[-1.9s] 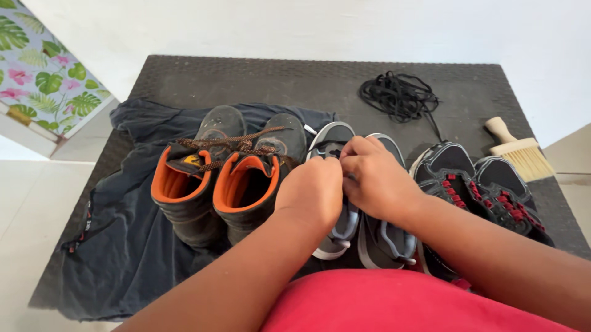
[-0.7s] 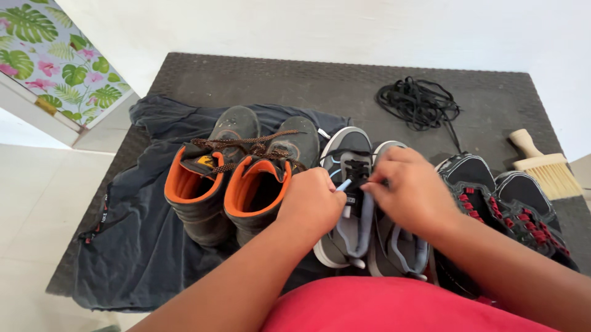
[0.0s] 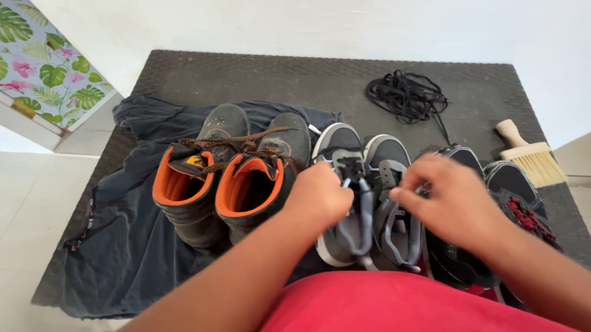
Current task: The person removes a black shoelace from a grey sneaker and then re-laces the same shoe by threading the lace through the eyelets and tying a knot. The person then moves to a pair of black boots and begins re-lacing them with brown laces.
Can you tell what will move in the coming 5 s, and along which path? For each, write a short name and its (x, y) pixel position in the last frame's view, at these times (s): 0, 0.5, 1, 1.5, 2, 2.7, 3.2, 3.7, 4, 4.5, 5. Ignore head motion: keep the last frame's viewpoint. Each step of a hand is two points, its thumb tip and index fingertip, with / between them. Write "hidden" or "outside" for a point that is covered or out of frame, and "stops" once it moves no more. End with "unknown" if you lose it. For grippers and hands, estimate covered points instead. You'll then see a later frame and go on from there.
grey sneaker: (349, 196) (344, 191) (340, 191) (341, 192) (342, 192) (341, 193) (346, 193) (348, 192) (347, 194) (353, 194) (353, 216)
black shoelace: (353, 169) (351, 163) (347, 163) (348, 167) (351, 169) (347, 169) (356, 173) (367, 173) (354, 168) (356, 167) (308, 129)
left hand: (343, 192)/(334, 188) (329, 152)/(322, 137) (309, 130)/(305, 111) (341, 199)/(328, 185) (336, 193)/(327, 186) (336, 188)/(327, 169) (341, 194)/(331, 172) (348, 189)/(346, 165) (333, 187)/(341, 162) (343, 182)/(342, 174) (360, 184)/(359, 174)
right hand: (390, 194)/(406, 180) (372, 175)/(371, 166) (364, 176)/(361, 159) (357, 205)/(354, 182) (381, 183)/(381, 182) (350, 197)/(351, 190) (396, 189)/(402, 185) (414, 177)/(423, 150) (364, 194)/(372, 168) (374, 194)/(383, 182) (372, 193)/(380, 181)

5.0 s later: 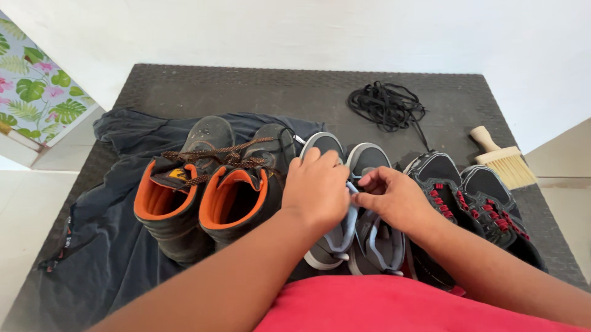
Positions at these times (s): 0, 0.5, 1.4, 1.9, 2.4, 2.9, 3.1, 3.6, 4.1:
grey sneaker: (338, 223) (331, 199) (331, 203) (337, 219) (334, 206) (328, 200) (325, 199) (328, 208) (333, 196)
black shoelace: (290, 138) (339, 172) (340, 174) (289, 139) (292, 140) (330, 173) (319, 175) (325, 171) (337, 171)
left hand: (342, 191)/(342, 181) (319, 163)/(314, 156) (323, 175)/(321, 169) (334, 186)/(333, 174) (335, 194)/(332, 182) (301, 160)/(300, 149) (265, 139)/(266, 137) (318, 179)/(309, 172) (324, 187)/(321, 173)
right hand: (356, 200)/(362, 188) (357, 199)/(366, 194) (355, 200)/(362, 191) (353, 202)/(362, 189) (353, 201)/(361, 192) (354, 202)/(363, 183) (352, 200)/(354, 175) (333, 193)/(336, 180) (356, 165)/(366, 165)

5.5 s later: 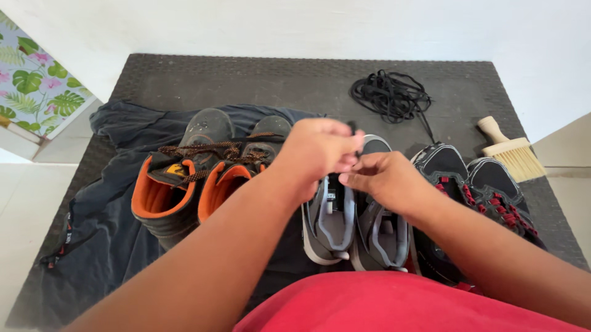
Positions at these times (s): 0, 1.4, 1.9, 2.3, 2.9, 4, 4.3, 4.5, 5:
black shoelace: (352, 129) (388, 141) (361, 151) (346, 161) (331, 158) (334, 145) (326, 135) (335, 143) (341, 140)
left hand: (361, 138)/(355, 143) (377, 144)/(384, 141) (329, 168)/(332, 163) (332, 168)/(330, 166) (337, 168)/(326, 175) (342, 162)/(342, 168) (342, 146)/(343, 153) (340, 163)/(340, 155) (340, 149)/(345, 164)
right hand: (344, 179)/(343, 180) (384, 155)/(365, 131) (371, 160)/(376, 154) (354, 183)/(363, 176) (334, 159)/(337, 155) (344, 151)/(340, 149) (346, 171)/(344, 170) (348, 154)/(344, 157) (346, 176)/(342, 172)

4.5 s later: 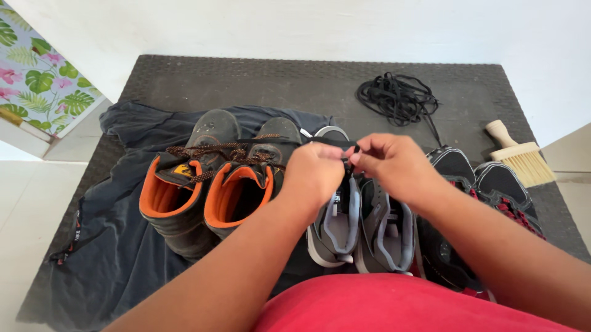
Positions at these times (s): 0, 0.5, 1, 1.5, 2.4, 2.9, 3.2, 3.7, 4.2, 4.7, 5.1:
black shoelace: (339, 145) (346, 142) (342, 162) (327, 145) (357, 151) (332, 160) (334, 159) (343, 159) (353, 148) (348, 155) (352, 153)
left hand: (344, 166)/(344, 157) (344, 151)/(349, 167) (351, 176)/(349, 170) (342, 158)/(346, 155) (331, 167)/(328, 159) (328, 187)/(325, 179) (328, 188)/(326, 182) (343, 168)/(336, 171) (349, 133)/(349, 138) (340, 168)/(336, 167) (348, 153)/(350, 151)
right hand: (353, 156)/(348, 160) (350, 178)/(346, 174) (354, 148)/(345, 150) (350, 179)/(353, 173) (383, 147)/(405, 122) (340, 186)/(336, 178) (340, 177)/(348, 175) (348, 165)/(357, 163) (343, 169)/(342, 171) (360, 156)/(356, 160) (343, 177)/(341, 179)

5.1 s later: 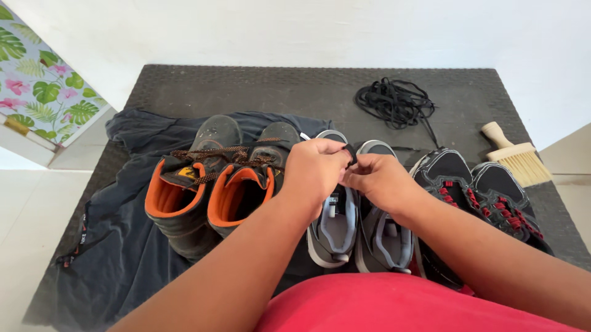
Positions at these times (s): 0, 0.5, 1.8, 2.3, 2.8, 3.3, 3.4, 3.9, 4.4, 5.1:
black shoelace: (350, 154) (348, 150) (353, 152) (365, 139) (369, 151) (341, 159) (339, 158) (333, 158) (331, 168) (338, 149)
left hand: (346, 154)/(348, 152) (336, 172)/(329, 175) (338, 173)/(337, 172) (359, 136)/(363, 121) (330, 164)/(330, 162) (333, 161)/(330, 163) (327, 159)/(324, 163) (326, 168)/(327, 171) (327, 178)/(327, 177) (335, 153)/(332, 166)
right hand: (342, 177)/(341, 180) (374, 133)/(370, 135) (377, 141)/(370, 145) (394, 121)/(383, 120) (393, 160)/(402, 154) (351, 180)/(351, 169) (351, 179)/(351, 170) (340, 170)/(346, 164) (344, 178)/(341, 166) (345, 153)/(337, 144)

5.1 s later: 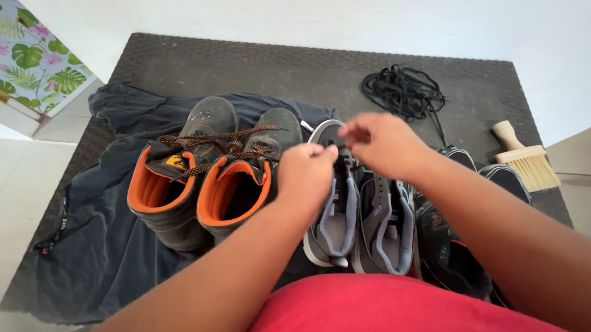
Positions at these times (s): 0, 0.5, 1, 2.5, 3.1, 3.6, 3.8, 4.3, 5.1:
black shoelace: (341, 146) (340, 130) (333, 129) (328, 129) (341, 131) (334, 137) (324, 133) (336, 138) (355, 147)
left hand: (336, 150)/(333, 163) (346, 161)/(342, 161) (346, 148)/(351, 149) (328, 127)/(321, 143) (324, 161)/(313, 142) (337, 179)/(324, 159) (330, 170)/(328, 160) (329, 176)/(329, 158) (349, 147)/(347, 151)
right hand: (348, 151)/(340, 140) (345, 143)/(354, 154) (349, 164)/(348, 159) (348, 188)/(354, 164) (360, 112)/(351, 103) (347, 173)/(344, 163) (335, 171)/(338, 165) (354, 152)/(362, 151) (347, 163)/(350, 168)

